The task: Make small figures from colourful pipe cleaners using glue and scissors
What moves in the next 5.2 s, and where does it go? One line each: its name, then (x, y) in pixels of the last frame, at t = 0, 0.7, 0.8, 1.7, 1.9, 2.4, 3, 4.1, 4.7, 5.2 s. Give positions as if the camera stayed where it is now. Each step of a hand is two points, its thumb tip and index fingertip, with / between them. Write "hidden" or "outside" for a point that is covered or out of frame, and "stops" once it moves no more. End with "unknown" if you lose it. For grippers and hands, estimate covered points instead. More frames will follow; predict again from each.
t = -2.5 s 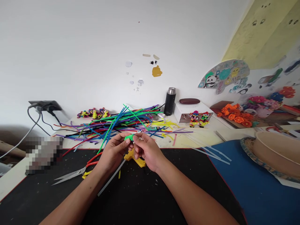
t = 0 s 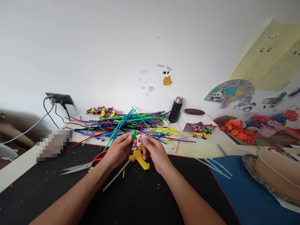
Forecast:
small coiled green pipe cleaner piece: (134, 134) (140, 140) (140, 141) (140, 140) (139, 140) (139, 141) (140, 142) (142, 141) stops
left hand: (133, 136)/(136, 137) (139, 141)/(141, 140) (139, 141)/(141, 141) (140, 143)/(141, 138) (141, 143)/(140, 139) (141, 144)/(141, 134) (141, 146)/(142, 139) (143, 145)/(142, 139) (142, 144)/(138, 142) (141, 142)/(137, 141)

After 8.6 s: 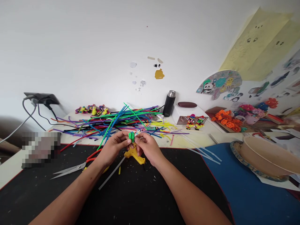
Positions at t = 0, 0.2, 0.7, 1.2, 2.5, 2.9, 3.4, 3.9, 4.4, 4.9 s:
small coiled green pipe cleaner piece: (132, 136) (132, 136) (131, 135) (119, 127) (123, 129) (125, 131) stops
left hand: (133, 140)/(132, 138) (134, 141)/(133, 138) (133, 139)/(132, 137) (121, 130)/(117, 130) (124, 130)/(123, 132) (125, 132)/(123, 132) (124, 132)/(123, 133) (125, 131)/(126, 134) stops
right hand: (133, 137)/(136, 140) (133, 137)/(136, 140) (133, 137)/(135, 139) (158, 122)/(157, 125) (150, 126)/(151, 131) (148, 128)/(149, 132) (147, 129)/(147, 134) (141, 131)/(141, 135) (136, 115)/(136, 113) (140, 116)/(141, 117)

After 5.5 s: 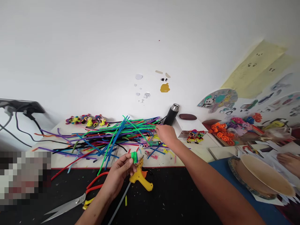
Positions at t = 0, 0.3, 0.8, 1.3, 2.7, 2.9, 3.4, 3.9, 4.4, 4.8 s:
long green pipe cleaner: (143, 128) (158, 120) (131, 152) (132, 155) (121, 151) (112, 158) (114, 163) (117, 164) (110, 167) (117, 166)
left hand: (134, 158)/(134, 159) (135, 159)/(134, 159) (132, 160)/(134, 156) (134, 162)/(134, 161) (139, 163)/(137, 160) (140, 164)/(138, 166) (133, 159)/(131, 155) (138, 161)/(137, 158) (141, 163)/(139, 160) (140, 164)/(137, 157)
right hand: (157, 129)/(157, 132) (165, 136)/(167, 142) (151, 166)/(154, 170) (153, 172)/(156, 176) (138, 165)/(137, 170) (138, 169)/(138, 172) (146, 156)/(144, 157) (142, 162)/(141, 164) (147, 157)/(145, 159) (147, 156)/(146, 159)

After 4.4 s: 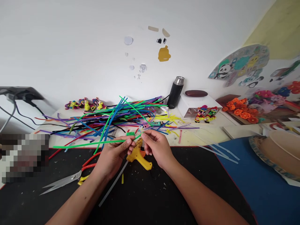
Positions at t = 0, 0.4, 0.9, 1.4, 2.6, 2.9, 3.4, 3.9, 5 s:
long green pipe cleaner: (96, 143) (105, 143) (75, 134) (99, 137) (85, 139) (70, 143) (68, 135) (100, 143) (70, 130)
left hand: (133, 141)/(133, 138) (132, 141)/(132, 135) (129, 137)/(129, 138) (129, 138)/(130, 137) (135, 140)/(134, 144) (134, 141)/(133, 143) (135, 142)/(135, 141) (134, 141)/(134, 140) (135, 144)/(134, 144)
right hand: (141, 133)/(142, 137) (141, 133)/(142, 137) (138, 142)/(137, 145) (140, 137)/(139, 140) (139, 141)/(141, 143) (140, 145)/(140, 148) (138, 145)/(137, 148) (137, 138)/(140, 141) (139, 150)/(139, 152)

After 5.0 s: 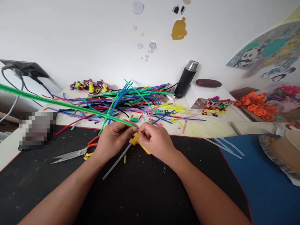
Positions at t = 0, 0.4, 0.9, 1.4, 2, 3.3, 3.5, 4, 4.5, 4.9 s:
long green pipe cleaner: (73, 107) (95, 125) (92, 124) (93, 119) (74, 130) (77, 99) (110, 107) (92, 119) (96, 97) (96, 117)
left hand: (138, 128)/(138, 129) (139, 126)/(139, 129) (140, 126)/(138, 127) (141, 128)/(139, 131) (143, 132)/(139, 132) (140, 129)/(136, 133) (138, 128)/(135, 132) (141, 129)/(138, 130) (140, 129)/(135, 133) (138, 126)/(136, 127)
right hand: (141, 135)/(142, 137) (142, 124)/(144, 128) (139, 126)/(142, 128) (141, 126)/(144, 130) (142, 134)/(143, 137) (140, 132)/(140, 136) (141, 132)/(141, 135) (143, 126)/(143, 128) (142, 134)/(142, 137) (141, 128)/(141, 129)

